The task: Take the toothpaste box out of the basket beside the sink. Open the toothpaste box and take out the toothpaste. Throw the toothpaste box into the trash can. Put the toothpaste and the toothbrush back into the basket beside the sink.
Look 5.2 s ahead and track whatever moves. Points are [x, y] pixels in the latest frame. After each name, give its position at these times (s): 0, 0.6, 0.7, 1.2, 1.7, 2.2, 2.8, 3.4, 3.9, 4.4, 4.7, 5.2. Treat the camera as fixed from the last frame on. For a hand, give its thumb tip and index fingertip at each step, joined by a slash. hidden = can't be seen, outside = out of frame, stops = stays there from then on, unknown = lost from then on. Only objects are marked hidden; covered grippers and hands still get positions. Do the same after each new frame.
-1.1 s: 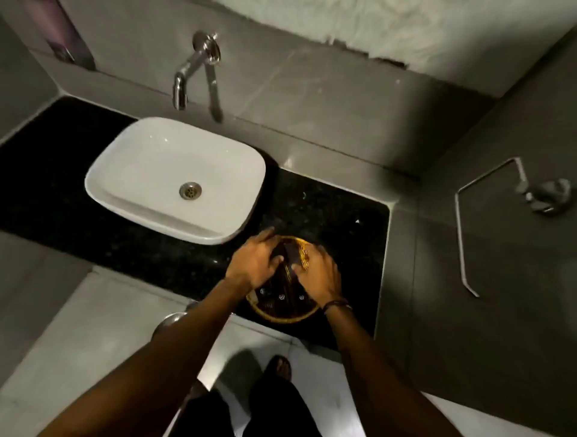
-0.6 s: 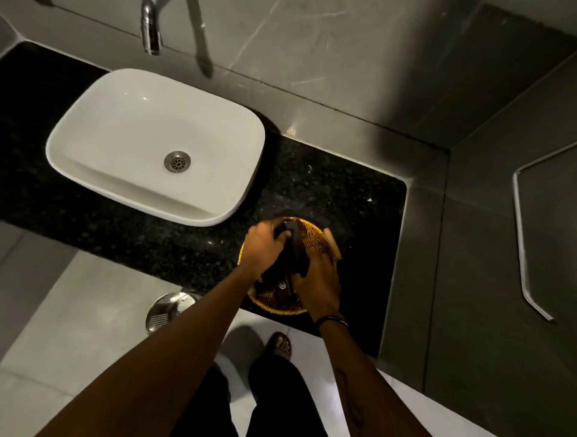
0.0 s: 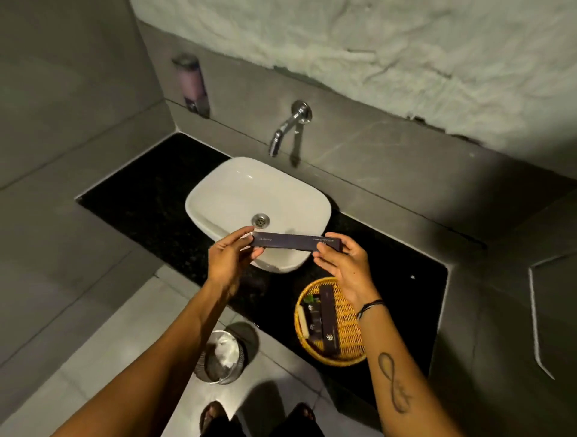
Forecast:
long dark toothpaste box: [296, 241] [206, 214] [201, 214] [191, 200] [139, 190] [123, 182] [143, 216] [190, 341] [212, 366] stops
white toothbrush: hidden hidden hidden hidden hidden [106, 246] [59, 302] [141, 373] [181, 381] [166, 347] [172, 312] [267, 257]
small red-capped toothpaste tube: hidden hidden hidden hidden hidden hidden hidden [134, 391] [175, 394] [153, 364] [160, 316] [214, 268]
left hand: [252, 241]/[255, 232] [148, 224]/[150, 218] [143, 224]/[142, 217] [135, 225]/[131, 219] [100, 228]/[131, 213] [92, 244]/[107, 237] [52, 323]/[50, 316] [132, 391]/[135, 384] [176, 393]/[176, 389] [157, 362]/[157, 355] [164, 318]/[164, 309] [214, 269]/[217, 257]
right hand: [320, 246]/[324, 237] [235, 207]/[236, 204] [232, 204]/[233, 201] [222, 186]/[226, 181] [138, 162]/[139, 133] [139, 152]/[138, 131] [174, 221]/[177, 214] [194, 371]/[195, 359] [213, 364]/[215, 353] [179, 337]/[181, 328] [182, 312]/[181, 311] [281, 264]/[276, 272]

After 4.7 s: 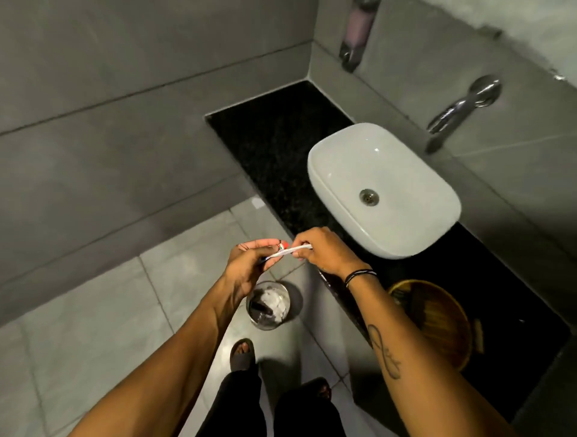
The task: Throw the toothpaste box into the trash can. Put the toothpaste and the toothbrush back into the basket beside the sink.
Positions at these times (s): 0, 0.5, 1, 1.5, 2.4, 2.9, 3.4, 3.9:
white toothbrush: [287, 251] [405, 237] [479, 298] [444, 316] stops
small red-capped toothpaste tube: [275, 250] [344, 226] [405, 257] [413, 287] [402, 289] [434, 309] [455, 326] [441, 331]
left hand: [277, 253]/[281, 245] [344, 227]/[350, 216] [404, 261]/[407, 254] [413, 290]/[410, 282] [403, 294]/[401, 284] [435, 313]/[438, 305] [429, 315]/[432, 314] [399, 296]/[401, 299]
right hand: [295, 255]/[294, 254] [418, 249]/[406, 255] [477, 307]/[472, 302] [442, 326]/[443, 324] [439, 317]/[440, 314] [450, 303]/[445, 297] [461, 311]/[459, 310] [456, 307]/[453, 304]

